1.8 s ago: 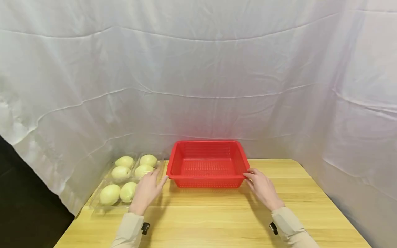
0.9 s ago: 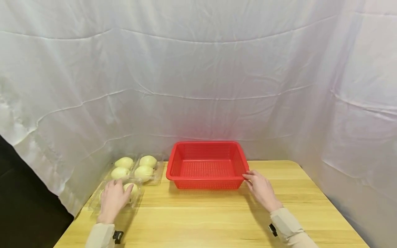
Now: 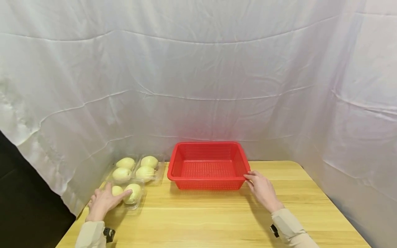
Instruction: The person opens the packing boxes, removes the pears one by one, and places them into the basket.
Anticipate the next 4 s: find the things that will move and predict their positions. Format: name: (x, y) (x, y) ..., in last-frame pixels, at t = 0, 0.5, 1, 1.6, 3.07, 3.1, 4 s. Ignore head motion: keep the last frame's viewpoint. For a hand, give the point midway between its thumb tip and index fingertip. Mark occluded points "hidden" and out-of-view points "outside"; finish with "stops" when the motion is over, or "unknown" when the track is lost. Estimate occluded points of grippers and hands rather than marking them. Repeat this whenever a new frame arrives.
clear plastic clamshell box: (122, 196) (135, 198) (149, 201) (157, 206) (189, 210) (190, 210) (194, 207)
pale yellow pear: (115, 193) (126, 197) (139, 206) (153, 215) (190, 219) (190, 219) (194, 216)
pale yellow pear: (132, 194) (143, 195) (157, 195) (160, 196) (188, 198) (189, 198) (192, 196)
left hand: (121, 185) (132, 185) (142, 186) (154, 195) (186, 194) (187, 194) (189, 195)

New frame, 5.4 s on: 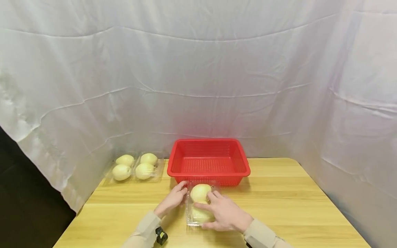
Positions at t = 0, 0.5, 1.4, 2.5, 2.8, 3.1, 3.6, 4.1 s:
left hand: (191, 185) (192, 188) (194, 189) (194, 186) (193, 187) (193, 190) (192, 200) (192, 206)

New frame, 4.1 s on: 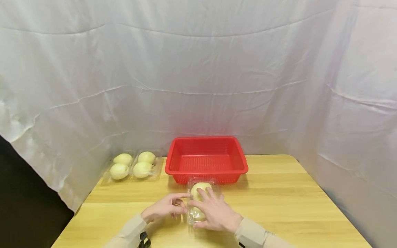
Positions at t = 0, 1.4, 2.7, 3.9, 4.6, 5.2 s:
clear plastic clamshell box: (203, 203) (202, 203) (207, 203) (216, 203) stops
left hand: (190, 204) (191, 218) (189, 216) (192, 214) (192, 212) (191, 198)
right hand: (191, 214) (189, 213) (227, 196) (256, 186) (248, 181) (234, 172)

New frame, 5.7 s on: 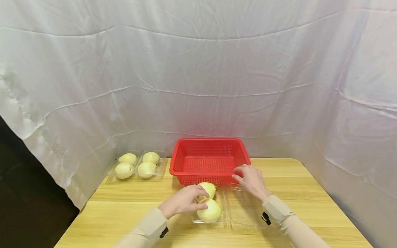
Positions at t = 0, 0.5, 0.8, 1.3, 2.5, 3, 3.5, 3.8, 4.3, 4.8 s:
pale yellow pear: (210, 211) (210, 211) (211, 212) (212, 211) (208, 205) (207, 196) (199, 180) (190, 171) (181, 159) (188, 160)
left hand: (209, 203) (215, 210) (217, 212) (220, 213) (216, 205) (213, 196) (204, 176) (194, 165) (184, 153) (192, 158)

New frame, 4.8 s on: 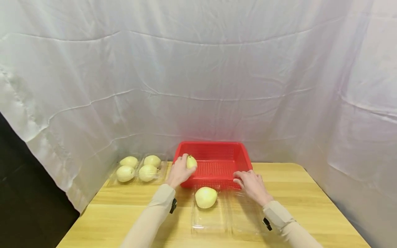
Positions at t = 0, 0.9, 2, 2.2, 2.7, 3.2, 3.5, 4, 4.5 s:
pale yellow pear: (189, 164) (191, 171) (188, 174) stops
left hand: (193, 162) (196, 170) (189, 168) (188, 167) (179, 166) (176, 167) (176, 167) (175, 170) (175, 171)
right hand: (234, 178) (234, 179) (235, 178) (235, 178) (236, 178) (227, 188) (217, 194) (206, 196) (203, 200)

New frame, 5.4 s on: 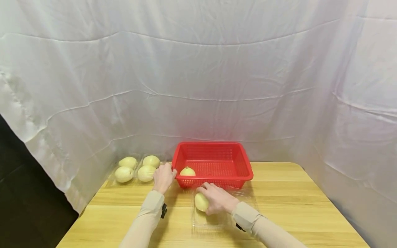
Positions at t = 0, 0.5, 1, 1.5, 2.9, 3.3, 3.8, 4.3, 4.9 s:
pale yellow pear: (203, 202) (206, 198) (209, 188) (208, 174) (205, 164) (205, 166) (204, 170) (204, 173) (203, 173)
right hand: (203, 202) (205, 199) (208, 188) (208, 174) (203, 161) (204, 163) (202, 169) stops

